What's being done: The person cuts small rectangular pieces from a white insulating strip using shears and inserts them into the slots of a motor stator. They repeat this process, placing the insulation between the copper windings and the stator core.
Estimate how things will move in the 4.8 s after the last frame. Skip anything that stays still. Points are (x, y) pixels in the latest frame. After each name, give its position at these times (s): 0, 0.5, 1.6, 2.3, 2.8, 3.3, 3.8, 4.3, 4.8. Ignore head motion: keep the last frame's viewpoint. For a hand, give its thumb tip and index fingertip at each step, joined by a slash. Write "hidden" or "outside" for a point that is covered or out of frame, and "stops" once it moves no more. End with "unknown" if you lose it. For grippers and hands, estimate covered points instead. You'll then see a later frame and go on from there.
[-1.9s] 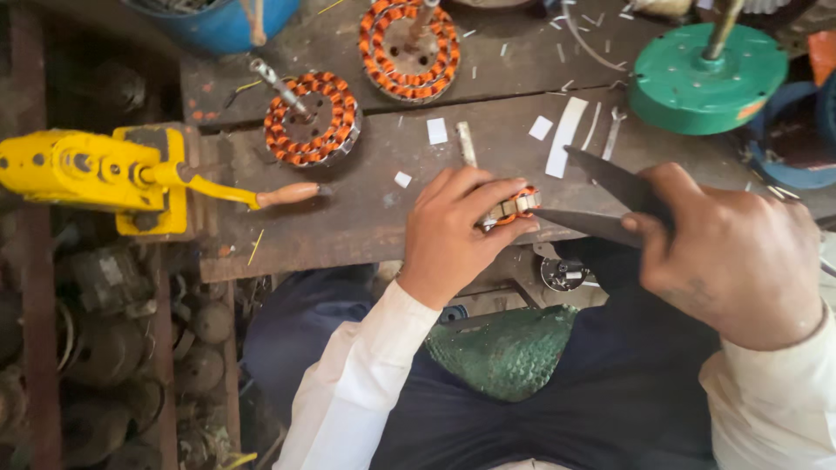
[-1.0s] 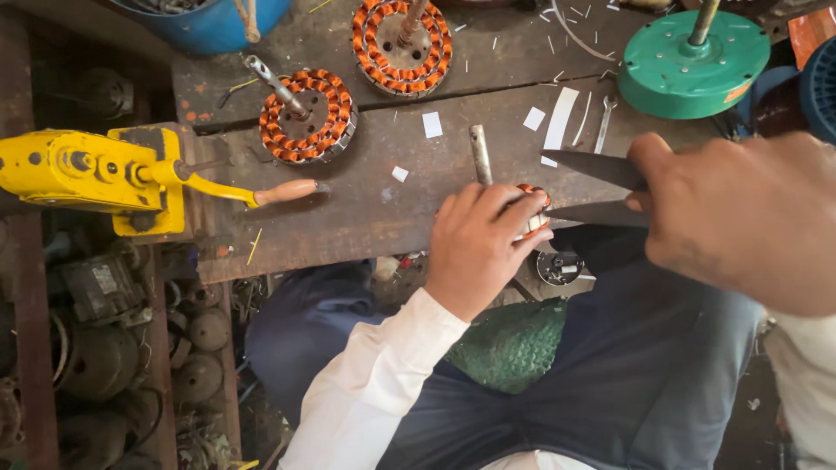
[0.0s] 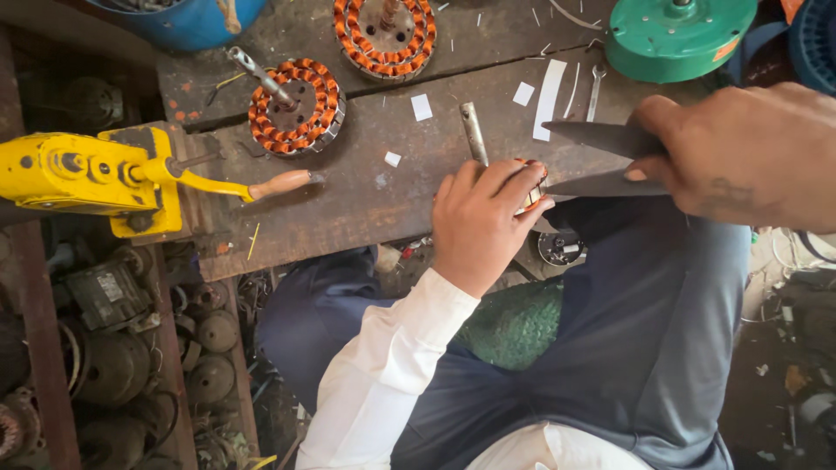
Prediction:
copper-wound stator with shaft: (503, 196) (500, 191) (497, 187) (494, 185) (495, 185) (494, 186) (479, 172) (479, 161) (478, 156)
large metal shears: (647, 159) (644, 172) (606, 183) (584, 193) (583, 197) (582, 197) (612, 91) (547, 91) (577, 96)
left hand: (546, 203)/(539, 168) (534, 202)/(525, 166) (530, 198)/(520, 160) (534, 198)/(522, 162) (534, 197)/(523, 160) (535, 198)/(522, 159) (516, 187)/(494, 142) (510, 177)/(490, 128) (491, 166)/(483, 125)
right hand: (631, 177)/(659, 131) (634, 188)/(656, 149) (643, 183)/(619, 158) (612, 187)/(603, 167) (614, 200)/(606, 176) (617, 203)/(602, 174) (612, 108)/(621, 45) (550, 74)/(549, 52) (506, 169)/(509, 146)

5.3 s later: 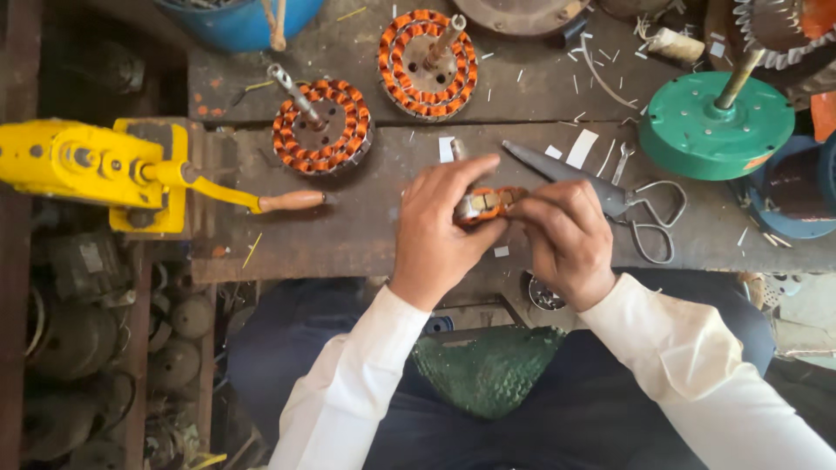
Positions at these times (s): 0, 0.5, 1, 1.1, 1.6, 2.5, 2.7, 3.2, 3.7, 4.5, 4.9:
copper-wound stator with shaft: (483, 206) (485, 203) (487, 202) (486, 200) (501, 199) (474, 205) stops
large metal shears: (601, 193) (601, 193) (601, 193) (616, 195) (621, 203) (773, 205) (687, 265) (564, 273) (570, 270) (577, 275) (590, 282)
long white insulating strip: (579, 151) (579, 151) (579, 151) (579, 151) (579, 151) (621, 172) (603, 142) (600, 157) (598, 162) (619, 178) (600, 152)
left hand: (499, 220)/(493, 163) (497, 213)/(482, 199) (482, 193)/(465, 180) (485, 193)/(465, 179) (504, 194)/(486, 165) (581, 203)/(581, 193) (546, 168)/(535, 152) (539, 178)/(536, 156) (549, 183)/(544, 162) (562, 195)/(559, 174) (553, 189)/(555, 169)
right hand: (523, 221)/(516, 207) (517, 213)/(515, 197) (588, 196)/(580, 169) (621, 199)/(617, 179) (651, 228)/(650, 169) (801, 264)/(695, 197) (692, 343)/(623, 244) (538, 346)/(537, 268) (543, 340)/(543, 264) (549, 336)/(552, 273) (558, 338)/(563, 270)

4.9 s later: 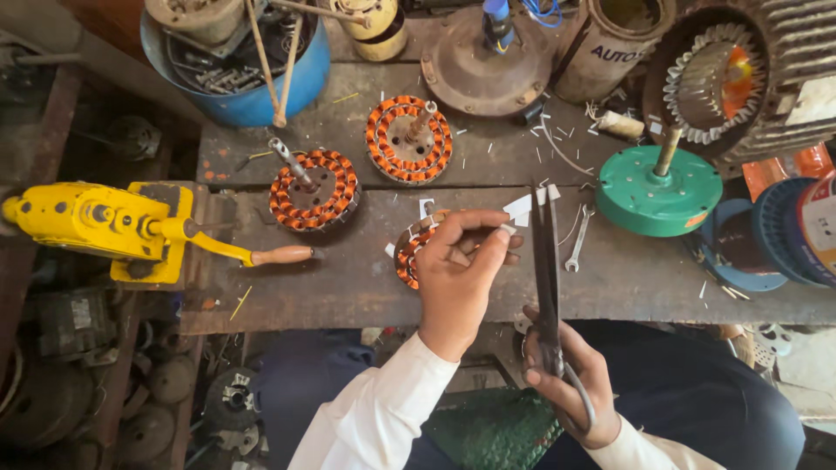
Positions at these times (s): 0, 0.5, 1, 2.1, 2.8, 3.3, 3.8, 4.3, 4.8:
large metal shears: (549, 320) (533, 320) (536, 314) (566, 266) (521, 203) stops
small white insulation piece: (507, 230) (507, 225) (509, 229) (485, 217) (500, 205) (475, 216) (478, 216) (498, 227) (521, 241)
left hand: (503, 236)/(503, 219) (498, 234)/(491, 208) (498, 237)/(498, 220) (476, 226)/(472, 212) (477, 211)/(476, 200) (464, 221)/(466, 210) (465, 214)/(463, 211) (479, 230)/(479, 213) (525, 264)/(512, 242)
right hand: (527, 377)/(529, 312) (523, 384)/(516, 315) (523, 382)/(518, 312) (557, 297)/(595, 265) (503, 225)/(507, 185) (484, 226)/(485, 212) (484, 223)/(491, 209) (500, 235)/(508, 228) (531, 265)/(539, 246)

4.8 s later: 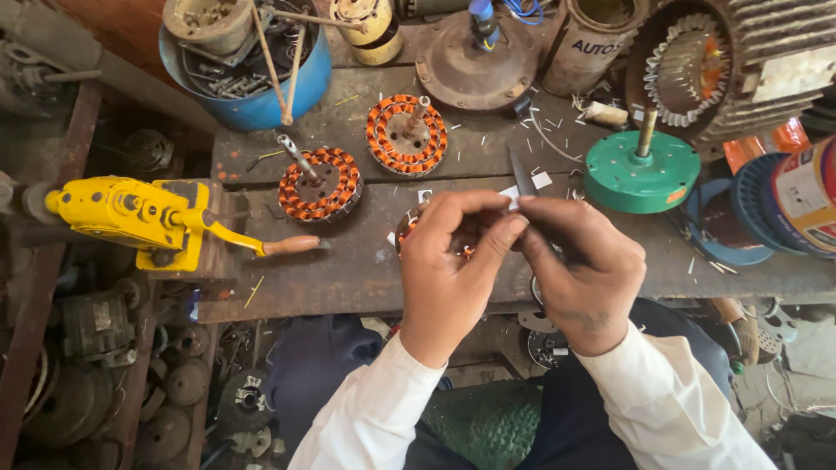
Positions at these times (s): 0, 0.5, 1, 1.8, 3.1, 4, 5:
copper-wound stator with shaft: (431, 235) (431, 235) (431, 235) (450, 210) (449, 226) (453, 228) (456, 226)
small white insulation piece: (513, 205) (519, 232) (509, 229) (475, 199) (473, 252) stops
left hand: (517, 223)/(505, 204) (508, 230)/(514, 221) (500, 224)/(500, 221) (456, 221)/(445, 191) (455, 268)/(461, 252) (470, 264)/(457, 258) (473, 267)/(461, 263)
right hand: (524, 229)/(529, 209) (530, 243)/(534, 233) (519, 232)/(522, 225) (483, 203)/(487, 191) (482, 262)/(482, 251) (488, 268)/(486, 258) (497, 268)/(480, 251)

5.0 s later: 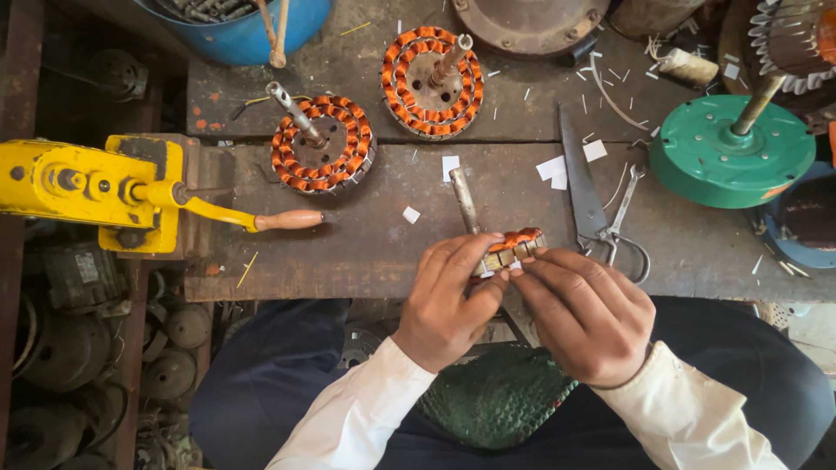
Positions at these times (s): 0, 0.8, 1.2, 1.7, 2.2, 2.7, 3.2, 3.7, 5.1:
copper-wound stator with shaft: (502, 253) (495, 258) (493, 264) (501, 277) (496, 277) (491, 274) (473, 258) (494, 253) (500, 268)
left hand: (507, 276)/(494, 274) (506, 278)/(485, 272) (505, 281)/(483, 280) (516, 301)/(495, 283) (506, 310)/(512, 278) (496, 296)/(498, 265) (484, 278)/(468, 231) (502, 276)/(493, 229) (495, 285)/(478, 272)
right hand: (538, 283)/(521, 264) (515, 283)/(525, 248) (513, 282)/(527, 257) (514, 301)/(536, 271) (507, 309)/(528, 281) (500, 296)/(520, 268) (494, 276)/(504, 229) (515, 270)/(539, 231) (521, 296)/(525, 284)

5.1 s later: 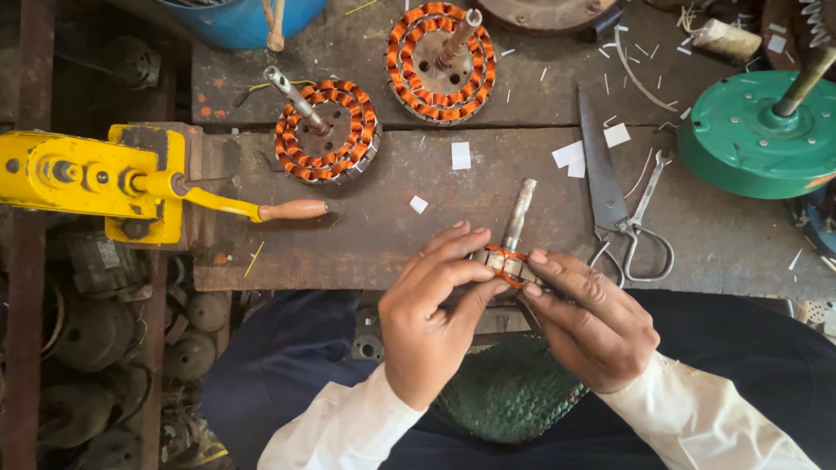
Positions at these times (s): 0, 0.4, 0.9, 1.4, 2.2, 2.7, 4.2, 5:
copper-wound stator with shaft: (507, 266) (507, 268) (524, 258) (517, 239) (517, 283) stops
large metal shears: (609, 209) (609, 209) (609, 209) (609, 209) (609, 209) (609, 209) hidden (583, 294)
long white insulating strip: (568, 154) (568, 154) (568, 154) (568, 154) (568, 154) (575, 169) (566, 150) (618, 200)
left hand: (502, 284)/(483, 270) (502, 283)/(485, 274) (498, 271)/(511, 261) (492, 255)/(506, 242) (477, 195)/(458, 172) (473, 169)/(466, 154) (505, 176)/(507, 151) (556, 221)/(558, 198)
right hand: (530, 295)/(534, 284) (528, 297)/(534, 287) (529, 285)/(556, 261) (522, 260)/(540, 242) (624, 245)/(627, 221) (586, 176)/(567, 151) (627, 273)/(669, 219) (561, 397)/(568, 301)

